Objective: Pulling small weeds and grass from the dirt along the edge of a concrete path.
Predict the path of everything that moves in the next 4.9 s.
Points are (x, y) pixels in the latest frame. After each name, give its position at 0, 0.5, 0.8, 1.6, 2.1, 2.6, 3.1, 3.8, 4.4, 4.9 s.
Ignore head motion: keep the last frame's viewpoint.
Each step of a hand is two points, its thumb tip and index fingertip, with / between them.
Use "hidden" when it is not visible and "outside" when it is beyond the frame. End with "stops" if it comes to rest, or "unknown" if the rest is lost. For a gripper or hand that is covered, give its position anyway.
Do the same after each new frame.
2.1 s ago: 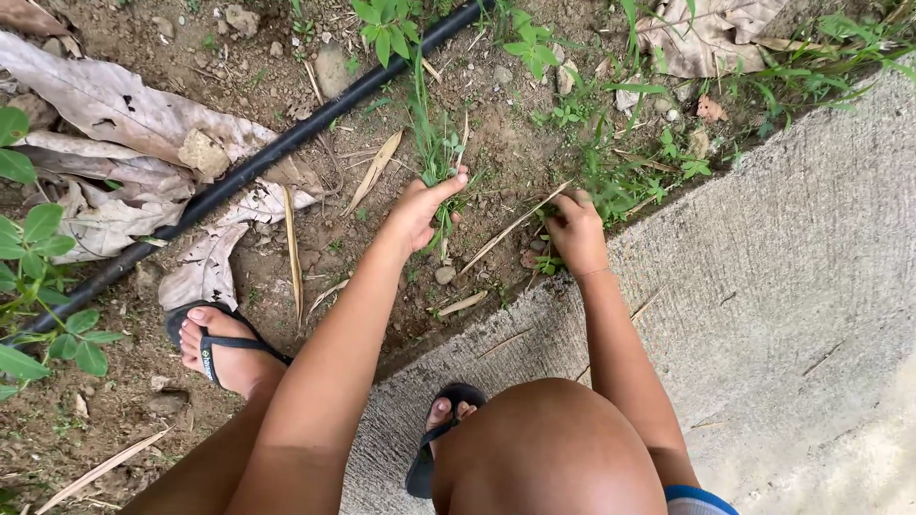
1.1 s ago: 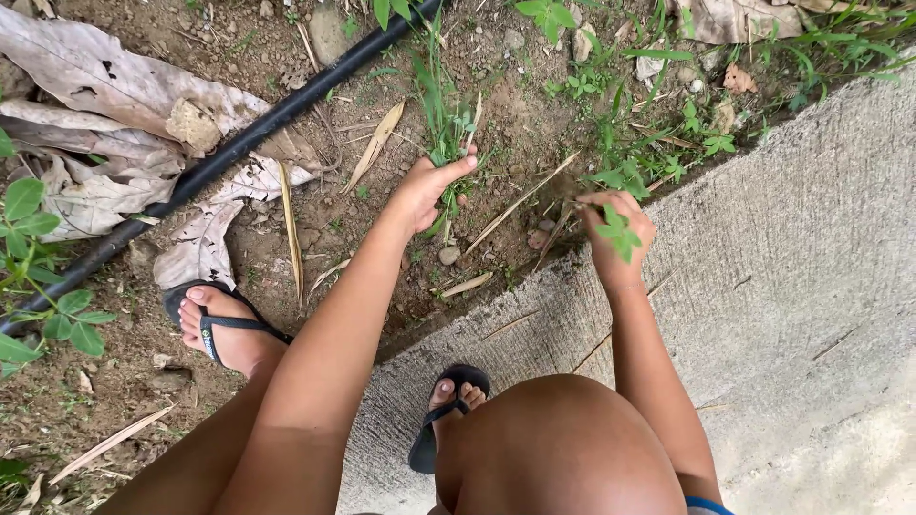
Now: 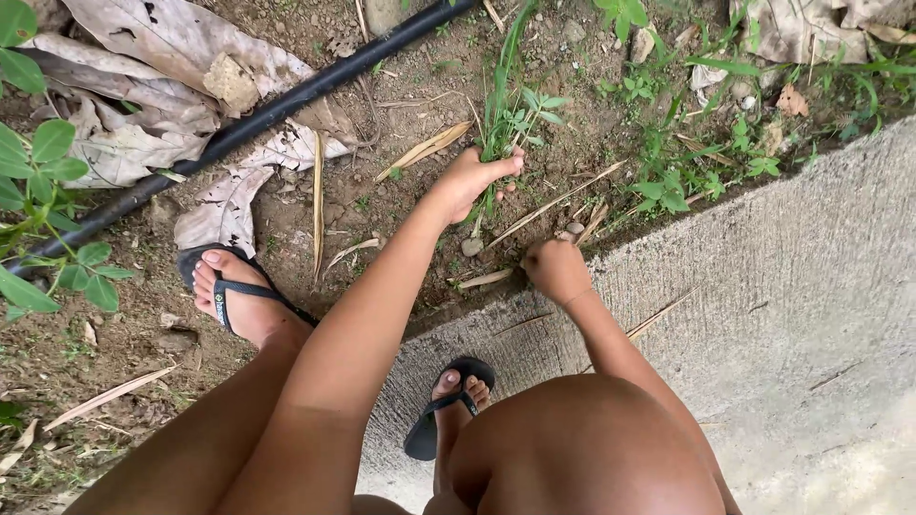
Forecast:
bunch of green weeds and grass: (501, 132) (502, 134) (501, 132) (497, 132) (499, 136) (485, 127) (487, 128) (511, 137) (530, 137) (557, 148)
short dry leaf scrap: (485, 279) (485, 279) (485, 279) (485, 279) (485, 279) (460, 284) (461, 302) stops
low broad-leaved weed: (663, 192) (663, 192) (663, 192) (663, 192) (663, 192) (663, 192) (663, 192) (663, 192) (655, 185) (555, 215)
left hand: (522, 162)/(521, 157) (522, 166)/(522, 160) (521, 166)/(519, 159) (515, 168)/(514, 160) (518, 167)/(517, 161) (505, 159)/(503, 151) (508, 162)/(507, 152) (530, 164)/(535, 160) (550, 170)/(546, 166) (573, 180)/(567, 178)
right hand: (532, 260)/(538, 260) (538, 282)/(516, 265) (532, 262)/(530, 258) (518, 265)/(514, 257) (516, 267)/(508, 265) (472, 285)/(446, 272) (467, 286)/(455, 284) (536, 204)/(574, 180) (666, 188)/(669, 177) (577, 212)/(590, 199)

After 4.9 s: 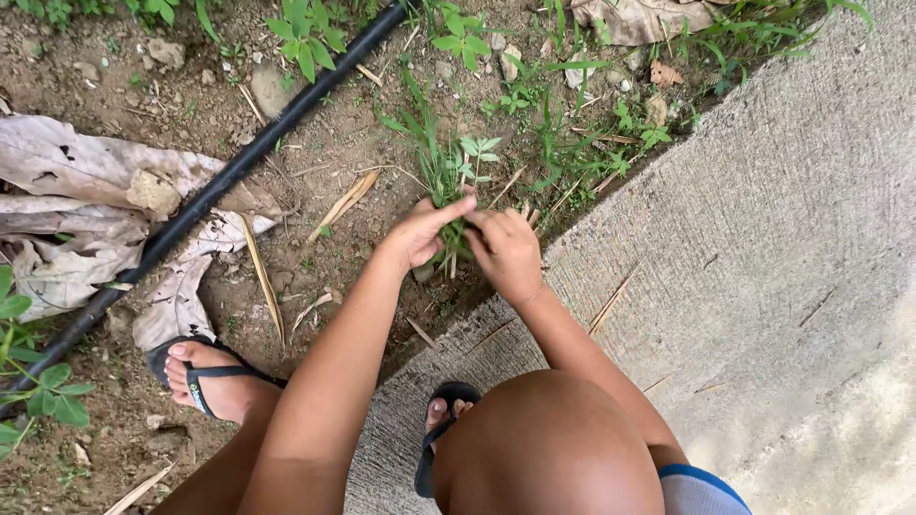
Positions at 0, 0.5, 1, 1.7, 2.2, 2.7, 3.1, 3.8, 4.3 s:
bunch of green weeds and grass: (447, 175) (432, 177) (435, 167) (436, 168) (437, 171) (434, 172) (430, 171) (430, 176) (424, 181)
small weed with lobed leaves: (653, 136) (653, 136) (653, 136) (653, 136) (653, 136) (653, 136) (653, 136) (633, 136) (633, 146)
left hand: (466, 200)/(467, 198) (460, 207)/(459, 193) (462, 201)/(462, 186) (462, 203)/(462, 189) (464, 203)/(463, 191) (460, 206)/(456, 195) (458, 205)/(457, 191) (458, 209)/(455, 197) (450, 211)/(447, 198)
right hand: (473, 230)/(478, 216) (542, 194)/(545, 189) (535, 226)/(541, 205) (568, 203)/(579, 192) (582, 191)/(588, 178) (579, 187)/(582, 179) (562, 172)/(567, 155) (584, 170)/(603, 147) (625, 149)/(628, 147)

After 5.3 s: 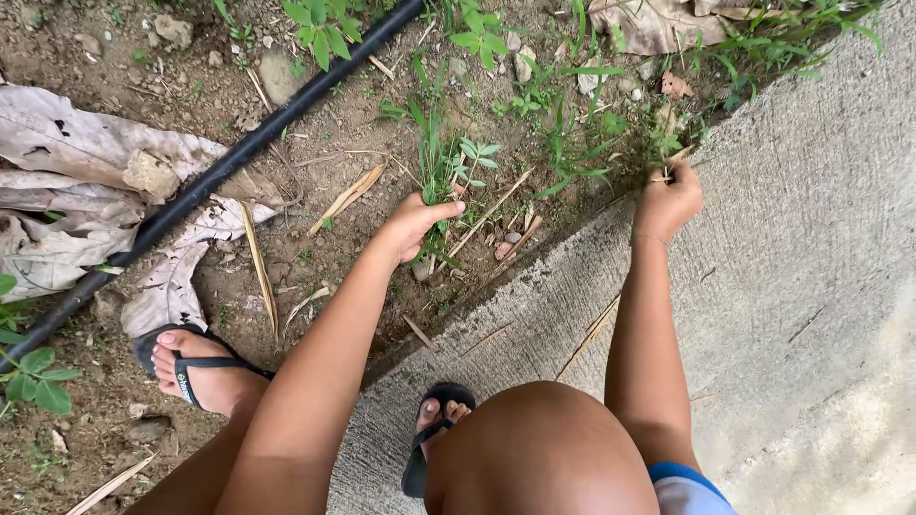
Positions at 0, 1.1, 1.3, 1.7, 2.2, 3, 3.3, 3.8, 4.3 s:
bunch of green weeds and grass: (439, 175) (443, 187) (447, 187) (423, 184) (433, 178) (427, 181) (417, 181) stops
small weed with lobed leaves: (664, 143) hidden hidden (650, 166) hidden hidden hidden hidden hidden
dark green grass tuft: (567, 164) (567, 164) (567, 164) (567, 164) (567, 164) (567, 164) (584, 162) (556, 155) (624, 180)
narrow pointed dry leaf: hidden hidden hidden hidden (642, 108) (595, 116) (581, 129) (567, 111) (627, 134)
left hand: (464, 211)/(464, 197) (470, 222)/(467, 207) (472, 226)/(469, 212) (441, 223)/(435, 209) (449, 215)/(440, 195) (446, 215)/(441, 201) (437, 221)/(431, 206) (441, 222)/(434, 205) (446, 218)/(438, 203)
right hand: (654, 166)/(661, 160) (644, 138)/(660, 112) (646, 130)/(647, 112) (634, 173)/(640, 168) (599, 145)/(617, 121) (589, 140)/(600, 123) (568, 171)/(572, 156) (533, 158)/(539, 150) (588, 161)/(587, 160)

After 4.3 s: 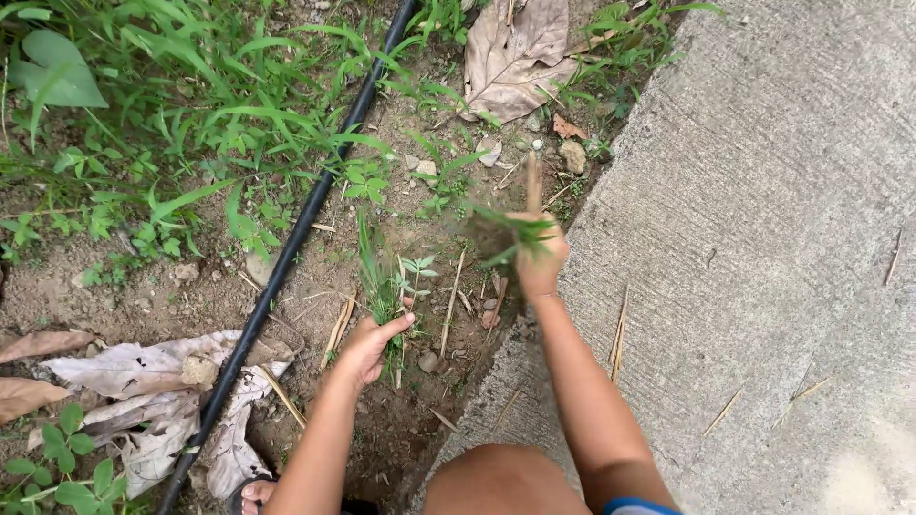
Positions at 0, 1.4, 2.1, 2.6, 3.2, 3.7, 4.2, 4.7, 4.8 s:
bunch of green weeds and grass: (386, 296) (361, 291) stops
narrow pointed dry leaf: (534, 183) (388, 258) stops
left hand: (412, 315)/(411, 302) (382, 297)/(392, 293) stops
right hand: (515, 217)/(513, 217) (497, 201)/(502, 201) (508, 203)/(503, 198) (508, 187)/(510, 181) (463, 178)/(460, 166) (449, 190)/(443, 167) (460, 193)/(458, 182) (449, 190)/(449, 179) (443, 189)/(445, 172)

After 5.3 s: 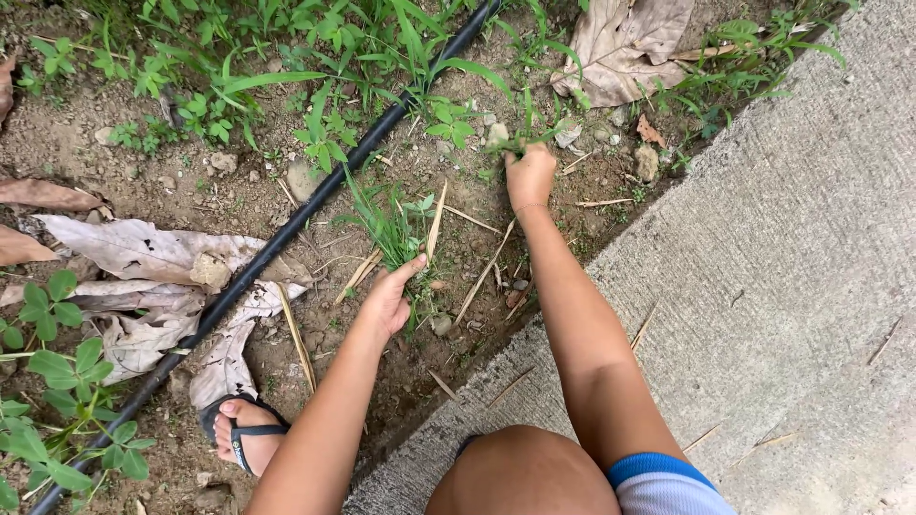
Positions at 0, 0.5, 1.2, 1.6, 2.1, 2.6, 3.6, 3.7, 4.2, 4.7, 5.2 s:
bunch of green weeds and grass: (399, 240) (397, 245) (391, 244) (390, 244) (382, 246) (377, 245) (372, 241) (373, 236) (380, 234) (375, 228) (374, 226)
narrow pointed dry leaf: (437, 222) (435, 228) (428, 222) (428, 220) (418, 223) (412, 221) (408, 208) (408, 206) (414, 204) stops
long-bladed grass sprig: (524, 139) (534, 166) (529, 153) (474, 170) (459, 144) (465, 196) hidden hidden hidden hidden hidden
light green leafy weed: (451, 123) (451, 123) (451, 123) (451, 123) (451, 123) (451, 123) (451, 123) (461, 130) (457, 115) (444, 121) (486, 122)
left hand: (423, 256)/(426, 256) (423, 261)/(416, 265) (415, 261)/(413, 256) (415, 258)/(416, 257) (406, 260)/(415, 258) (403, 260)/(407, 256) (398, 252)/(392, 250) (398, 247)/(402, 244) (402, 244)/(401, 245) (401, 245)/(391, 252) (399, 244)/(399, 249)
right hand: (507, 152)/(514, 142) (524, 178)/(527, 167) (513, 172)/(512, 162) (476, 183)/(485, 167) (456, 171)/(467, 154) (470, 209)/(478, 194) (473, 152)/(490, 123) (470, 137)/(483, 117) (458, 126)/(470, 98) (460, 119)/(453, 110) (470, 116)/(472, 112)

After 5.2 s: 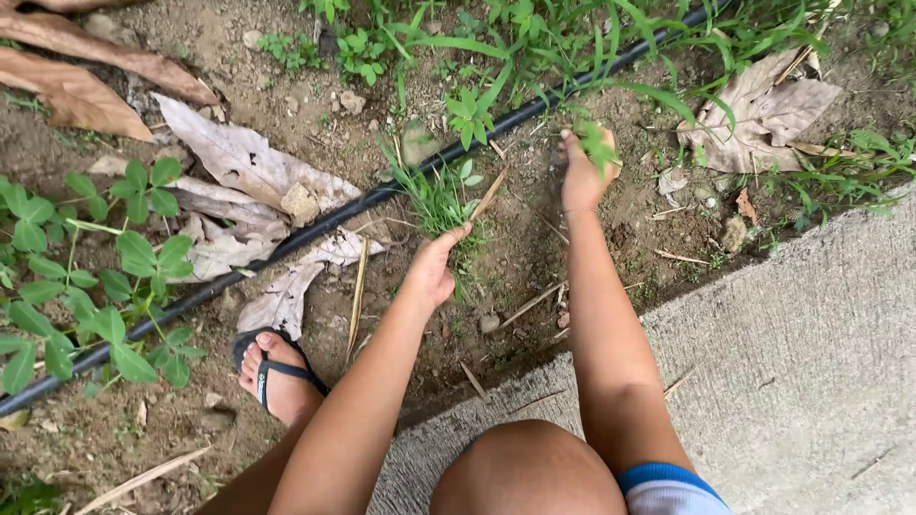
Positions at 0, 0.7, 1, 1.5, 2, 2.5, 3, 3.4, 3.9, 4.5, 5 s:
bunch of green weeds and grass: (441, 206) (438, 200) (439, 201) (435, 195) (424, 203) (365, 207) (362, 203) (368, 207) (372, 206) (375, 212) (379, 207)
narrow pointed dry leaf: (488, 195) (483, 190) (484, 193) (480, 186) (474, 190) (433, 179) (429, 181) (432, 189) (433, 191) stops
light green leafy weed: (594, 143) (650, 99) (571, 104) (637, 66) (532, 147) hidden hidden hidden hidden hidden hidden
weed with pointed leaf clusters: (469, 114) (469, 114) (469, 114) (469, 114) (469, 114) (469, 114) (495, 55) (476, 30) (489, 24) (450, 43) (430, 69)
left hand: (466, 230)/(451, 236) (459, 225)/(453, 231) (464, 226)/(451, 226) (461, 222)/(455, 220) (455, 217)/(438, 225) (396, 215)/(407, 212) (391, 215)/(397, 211) (397, 221)/(408, 214) (399, 220)/(403, 225) (401, 228)/(408, 219) (408, 225)/(411, 217)
right hand: (569, 132)/(572, 129) (621, 112)/(628, 102) (548, 118)/(557, 111) (609, 77)/(617, 80) (519, 171)/(522, 158) (476, 145)/(485, 119) (488, 93)/(491, 88) (480, 90)/(485, 70) (483, 73)/(491, 66) (463, 79)/(456, 62) (453, 131)/(447, 106)

